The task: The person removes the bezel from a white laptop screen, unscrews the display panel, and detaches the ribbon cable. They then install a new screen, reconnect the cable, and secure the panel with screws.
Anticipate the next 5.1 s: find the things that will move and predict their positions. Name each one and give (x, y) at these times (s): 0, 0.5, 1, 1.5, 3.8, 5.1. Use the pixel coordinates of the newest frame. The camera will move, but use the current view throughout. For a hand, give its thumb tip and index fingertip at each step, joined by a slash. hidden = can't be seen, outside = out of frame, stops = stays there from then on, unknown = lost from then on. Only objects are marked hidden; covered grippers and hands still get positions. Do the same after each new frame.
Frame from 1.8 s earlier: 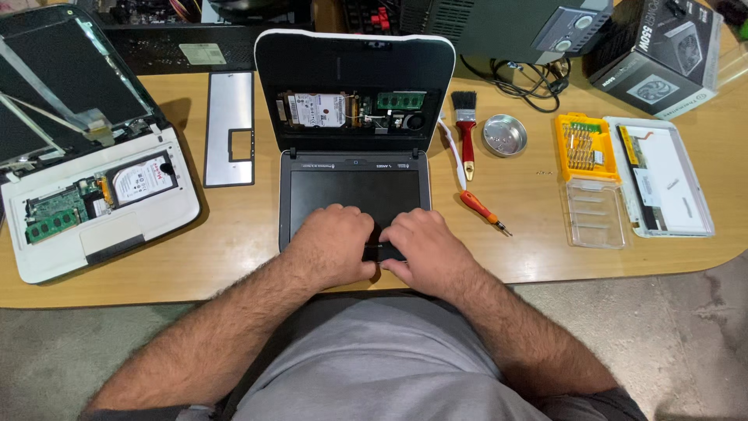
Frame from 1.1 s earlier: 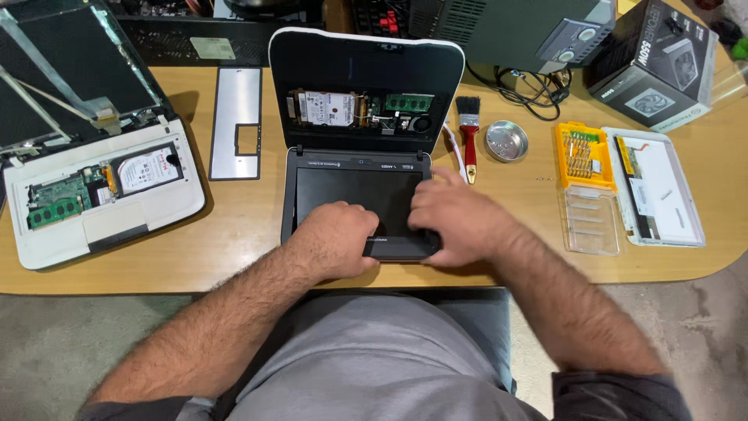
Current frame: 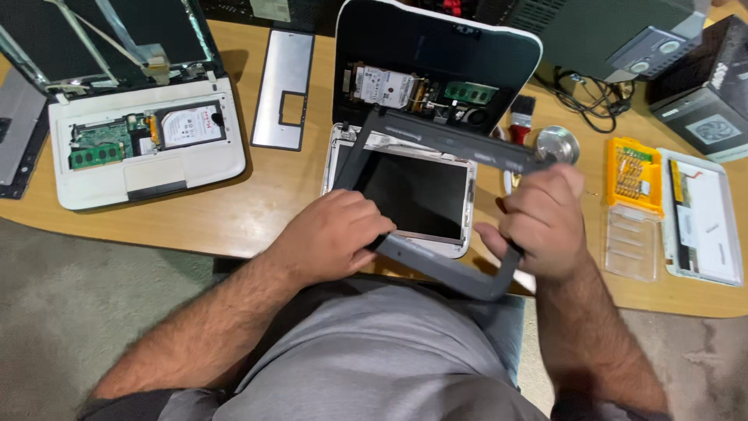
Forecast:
black screen bezel: (432, 201) (402, 247) (335, 162) (363, 229) outside outside
orange-red screwdriver: (532, 225) (532, 225) (532, 225) (532, 225) (532, 225) (506, 160)
left hand: (377, 247)/(389, 228) (305, 256)/(324, 244) (210, 209)/(224, 213) (256, 239)/(264, 244) (284, 222)/(290, 231) (380, 244)/(416, 174)
right hand: (476, 226)/(503, 231) (522, 224)/(508, 217) (482, 219)/(470, 192) (495, 278)/(483, 252) outside (502, 164)/(517, 142)

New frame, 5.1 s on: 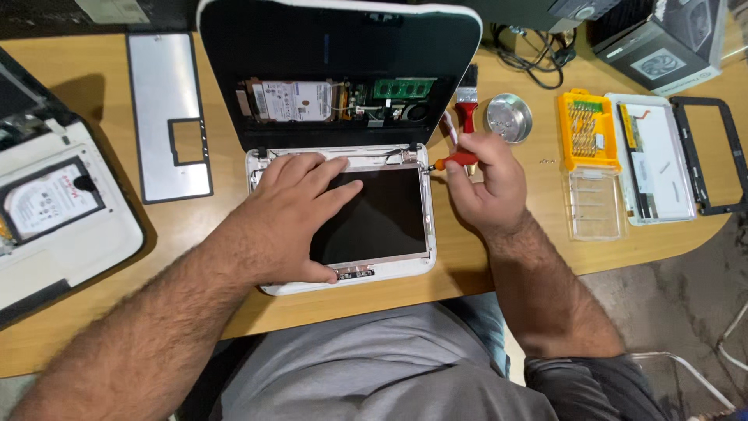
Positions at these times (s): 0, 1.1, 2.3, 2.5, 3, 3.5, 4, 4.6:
orange-red screwdriver: (453, 161) (444, 161) (446, 158) (444, 157) (436, 161) (436, 162) (436, 159) (450, 156)
left hand: (333, 281)/(355, 191) (328, 284)/(355, 183) (442, 166)/(437, 156) (439, 169)/(436, 145) (444, 174)/(432, 158) (441, 173)/(438, 149) (441, 173)/(443, 133) (417, 182)/(413, 167)
right hand: (449, 161)/(462, 133) (458, 158)/(451, 140) (462, 155)/(452, 146) (451, 157)/(446, 144) (445, 162)/(445, 150) (448, 161)/(446, 147) (443, 162)/(446, 145) (455, 155)/(460, 144)

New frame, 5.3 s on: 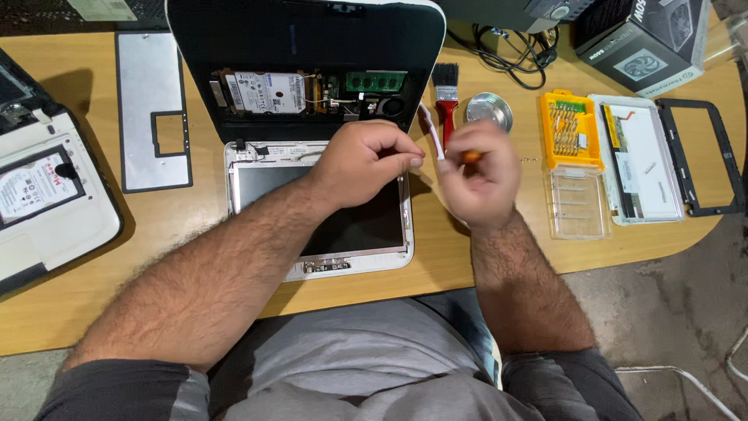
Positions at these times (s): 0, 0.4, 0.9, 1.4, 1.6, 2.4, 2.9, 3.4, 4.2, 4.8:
orange-red screwdriver: (469, 158) (447, 169) (457, 169) (506, 171) (526, 172) (610, 175) (439, 242) (435, 247) (430, 244) (426, 242)
left hand: (419, 156)/(421, 156) (421, 153)/(423, 151) (420, 174)/(425, 164) (340, 196)/(342, 186) (339, 198)/(341, 188) (335, 214)/(339, 195) (331, 238)/(345, 207) (332, 239)/(346, 206) (383, 270)/(379, 239) (404, 242)/(406, 210)
right hand: (437, 155)/(452, 145) (415, 154)/(418, 147) (437, 156)/(435, 156) (544, 171)/(547, 168) (543, 168)/(546, 167) (596, 173)/(600, 157) (459, 234)/(450, 231) (455, 236)/(446, 238) (445, 234)/(429, 241) (448, 240)/(444, 235)

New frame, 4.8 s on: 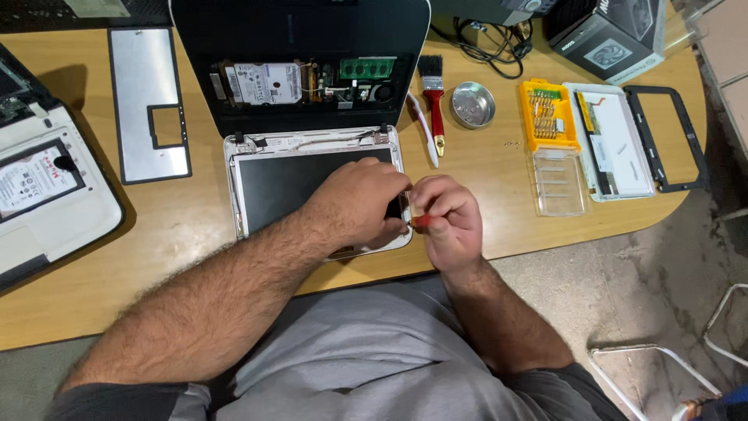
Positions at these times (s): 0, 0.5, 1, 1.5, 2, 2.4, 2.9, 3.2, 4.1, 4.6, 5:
orange-red screwdriver: (422, 221) (425, 218) (428, 219) (423, 220) (424, 222) (424, 222) (422, 220) (423, 222) (428, 221) (459, 226) (446, 228)
left hand: (400, 225)/(400, 195) (411, 229)/(410, 217) (426, 231)/(421, 223) (429, 235)/(420, 219) (427, 233)/(420, 223) (426, 236)/(420, 217) (422, 237)/(415, 214) (398, 206)/(400, 200) (405, 231)/(401, 221) (427, 220)/(422, 219) (428, 217)/(421, 218)
right hand: (442, 216)/(437, 214) (459, 212)/(440, 211) (443, 218)/(430, 211) (437, 224)/(431, 215) (441, 222)/(430, 218) (431, 226)/(431, 217) (433, 224)/(432, 213) (439, 225)/(432, 214) (439, 222)/(443, 218) (433, 219)/(452, 216) (426, 212)/(426, 213)

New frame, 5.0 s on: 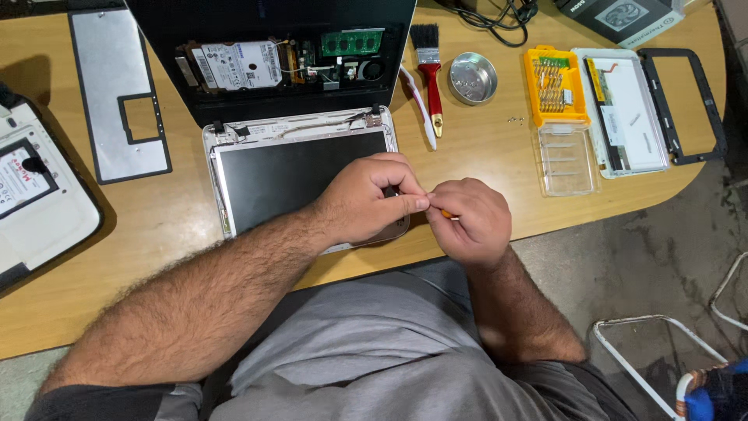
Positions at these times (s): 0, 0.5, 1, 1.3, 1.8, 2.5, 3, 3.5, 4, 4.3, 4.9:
orange-red screwdriver: (446, 214) (542, 132) (538, 127) (538, 126) (576, 121) (221, 235) (220, 244) (220, 247) hidden hidden hidden
left hand: (427, 203)/(420, 204) (416, 195)/(412, 187) (281, 149)/(275, 156) (272, 141)/(268, 149) (280, 161)/(280, 158) (215, 216)/(220, 200) (221, 215)/(227, 196) (221, 216)/(227, 196) (223, 216)/(218, 195) (221, 223)/(221, 201) (234, 252)/(229, 256)
right hand: (425, 198)/(425, 200) (529, 131)/(529, 126) (526, 126)/(526, 123) (525, 126)/(526, 122) (553, 114)/(559, 104) (218, 255)/(202, 229) (220, 259)/(207, 239) (218, 262)/(207, 244) (207, 277)/(192, 257) (209, 281)/(188, 263) (215, 261)/(182, 263)

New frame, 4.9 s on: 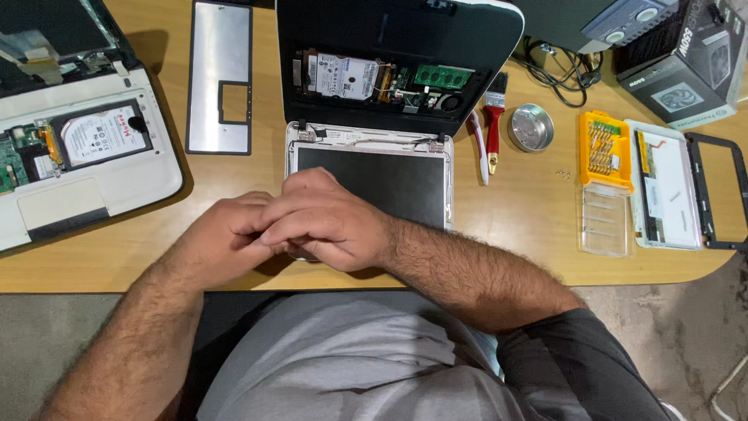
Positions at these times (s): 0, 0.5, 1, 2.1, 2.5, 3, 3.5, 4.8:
left hand: (293, 239)/(286, 242) (288, 239)/(282, 246) (300, 244)/(280, 229) (298, 245)/(278, 235) (298, 246)/(275, 234) (256, 208)/(268, 206) (285, 244)/(282, 227) (340, 150)/(333, 154)
right hand: (287, 242)/(260, 238) (288, 241)/(255, 238) (278, 254)/(252, 238) (277, 255)/(255, 246) (276, 261)/(260, 248) (286, 244)/(265, 239) (307, 224)/(282, 222) (343, 154)/(340, 147)

